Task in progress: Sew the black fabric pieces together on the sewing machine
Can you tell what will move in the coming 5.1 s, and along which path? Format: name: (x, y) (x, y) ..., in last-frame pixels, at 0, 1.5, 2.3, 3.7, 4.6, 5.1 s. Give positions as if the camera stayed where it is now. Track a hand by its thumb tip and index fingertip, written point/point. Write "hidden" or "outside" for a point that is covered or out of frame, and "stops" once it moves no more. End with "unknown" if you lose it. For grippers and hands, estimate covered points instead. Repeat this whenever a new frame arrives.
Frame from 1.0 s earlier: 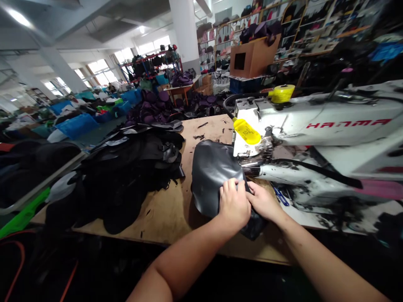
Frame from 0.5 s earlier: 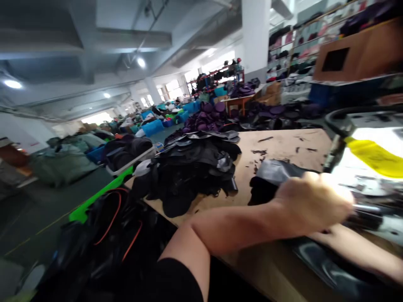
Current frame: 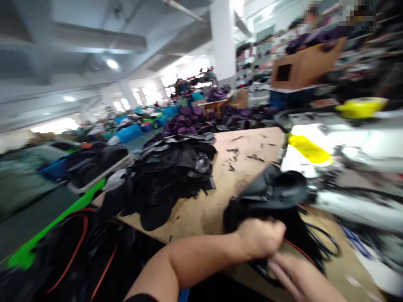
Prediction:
black leather bag shell: (271, 210) (253, 173) (253, 167) (235, 175) (238, 175) (243, 172)
left hand: (280, 235)/(273, 230) (284, 197)/(286, 197) (276, 191)/(279, 191) (279, 201)/(272, 199) (281, 196)/(276, 194) (279, 197)/(279, 194)
right hand: (265, 250)/(265, 254) (306, 211)/(300, 214) (293, 206)/(298, 211) (286, 201)/(285, 200) (293, 207)/(285, 201) (289, 206)/(283, 204)

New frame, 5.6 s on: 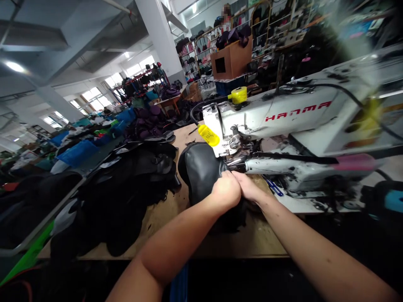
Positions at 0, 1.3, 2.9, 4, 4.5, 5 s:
black leather bag shell: (205, 176) (197, 157) (198, 173) (188, 189) (185, 200) (194, 208)
black-handled scissors: (250, 201) (250, 201) hidden (230, 182) (230, 185) (239, 190)
left hand: (233, 186)/(230, 175) (219, 176)/(217, 175) (195, 152)/(191, 146) (170, 174)/(169, 180) (173, 178)/(171, 181) (177, 189)/(177, 191)
right hand: (228, 175)/(228, 181) (224, 170)/(226, 176) (225, 168)/(227, 176) (219, 174)/(220, 177) (217, 180)/(219, 178) (222, 190)/(223, 191)

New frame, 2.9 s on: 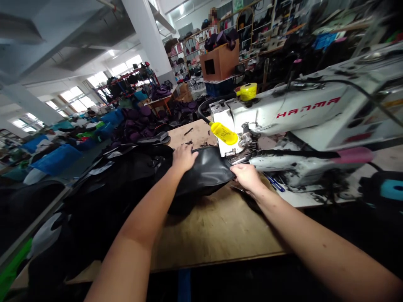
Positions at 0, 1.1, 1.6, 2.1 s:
black leather bag shell: (201, 174) (193, 191) (192, 204) (203, 213)
black-handled scissors: hidden (236, 182) (236, 184) (244, 189)
left hand: (197, 152)/(192, 146) (173, 177)/(172, 184) (177, 181)/(175, 185) (183, 193)/(182, 195)
right hand: (230, 167)/(232, 175) (226, 175)/(226, 177) (224, 180)/(225, 178) (229, 191)/(229, 191)

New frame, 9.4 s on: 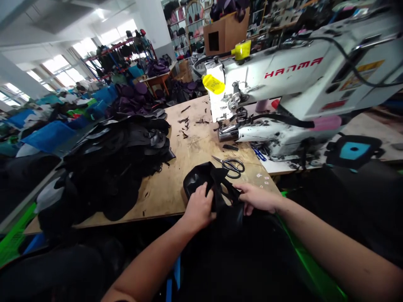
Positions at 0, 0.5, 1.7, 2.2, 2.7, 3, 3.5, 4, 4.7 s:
black fabric loop with orange trim: (217, 193) (218, 188) (217, 190) (203, 182) (206, 163) (202, 173) (183, 186) (193, 192) (205, 190)
black leather panel: hidden hidden hidden hidden (360, 197) (286, 204) (202, 163) (199, 160) (210, 162)
left hand: (214, 209)/(215, 189) (172, 158)/(173, 163) (160, 191)/(166, 187) (201, 151)/(199, 155) (200, 132)/(199, 139) (198, 145)/(195, 132) (192, 139)/(195, 142) (195, 135)/(196, 135) (210, 135)/(212, 134)
right hand: (239, 202)/(226, 190) (243, 175)/(241, 170) (227, 154)/(233, 155) (221, 161)/(217, 157) (380, 205)/(372, 207) (308, 168)/(306, 164) (202, 156)/(203, 152) (203, 155)/(206, 158) (213, 141)/(214, 145)

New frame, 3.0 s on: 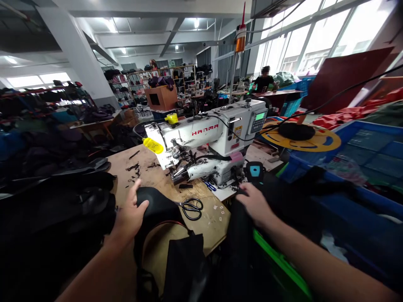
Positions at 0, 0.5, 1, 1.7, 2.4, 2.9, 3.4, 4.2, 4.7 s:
black fabric loop with orange trim: (161, 235) (135, 274) (150, 276) (168, 260) (174, 245) (175, 244) (179, 242) (179, 265) (168, 234)
black leather panel: (241, 235) (157, 224) (153, 222) (167, 216) (169, 209) (172, 209) (171, 205) (164, 199) (157, 190)
left hand: (151, 201)/(145, 186) (141, 198)/(146, 199) (145, 192)/(146, 191) (162, 185)/(164, 183) (164, 179)/(167, 182) (168, 182)/(172, 183) (167, 174)/(169, 175) (175, 215)/(179, 208) (170, 195)/(174, 196)
right hand: (240, 195)/(238, 191) (156, 215)/(157, 209) (157, 214)/(161, 215) (166, 192)/(168, 195) (169, 184)/(173, 192) (171, 184)/(176, 192) (171, 181)/(172, 186) (186, 206)/(186, 210) (177, 190)/(175, 193)

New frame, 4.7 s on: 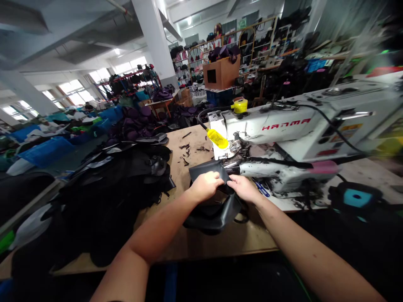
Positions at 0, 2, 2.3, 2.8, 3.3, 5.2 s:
black fabric loop with orange trim: (211, 216) (217, 206) (213, 206) (217, 210) (221, 207) hidden
black leather panel: (207, 174) (197, 166) (198, 167) (203, 171) (199, 166) (211, 183)
left hand: (219, 184)/(222, 186) (194, 144)/(190, 145) (183, 140)/(181, 147) (220, 184)/(219, 176) (219, 179)/(219, 180) (205, 173)/(203, 167)
right hand: (227, 182)/(223, 183) (225, 171)/(227, 177) (225, 178)/(229, 178) (231, 181)/(229, 180) unknown

